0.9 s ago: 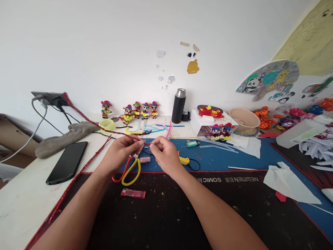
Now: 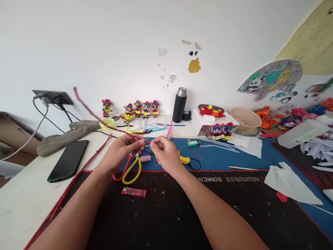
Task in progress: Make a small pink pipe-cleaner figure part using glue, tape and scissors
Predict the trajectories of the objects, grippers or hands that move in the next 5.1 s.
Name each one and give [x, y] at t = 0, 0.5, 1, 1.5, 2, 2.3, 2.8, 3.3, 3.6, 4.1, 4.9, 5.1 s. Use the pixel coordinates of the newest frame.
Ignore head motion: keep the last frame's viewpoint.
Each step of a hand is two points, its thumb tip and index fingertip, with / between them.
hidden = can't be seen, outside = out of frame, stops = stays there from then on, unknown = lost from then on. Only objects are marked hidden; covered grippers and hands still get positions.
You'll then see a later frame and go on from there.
red pipe cleaner: [106, 125] [92, 140] [98, 136] [103, 127] [100, 127] [96, 127] [115, 121] [117, 127] [116, 126] [106, 130] [99, 134] [103, 129]
left hand: [149, 141]/[144, 144] [151, 144]/[145, 145] [151, 143]/[145, 146] [151, 144]/[144, 146] [151, 143]/[143, 145] [149, 140]/[144, 145] [135, 130]/[136, 137] [129, 128]/[128, 132] [141, 136]/[139, 140] [148, 144]/[145, 147] [148, 146]/[144, 148] [147, 147]/[143, 149]
right hand: [150, 143]/[152, 146] [150, 142]/[152, 145] [150, 145]/[152, 148] [148, 148]/[149, 151] [147, 146]/[149, 148] [148, 145]/[149, 148] [147, 148]/[148, 150] [146, 149]/[147, 152] [147, 148]/[148, 151] [149, 147]/[149, 149] [148, 146]/[149, 149] [146, 151]/[147, 153]

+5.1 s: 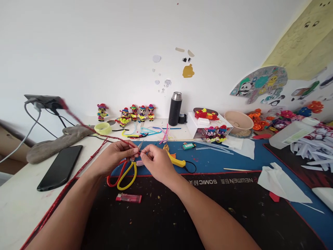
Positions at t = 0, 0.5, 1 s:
red pipe cleaner: [98, 134] [101, 126] [117, 140]
left hand: [142, 151]/[138, 153] [137, 147]/[132, 152] [118, 148]/[111, 155]

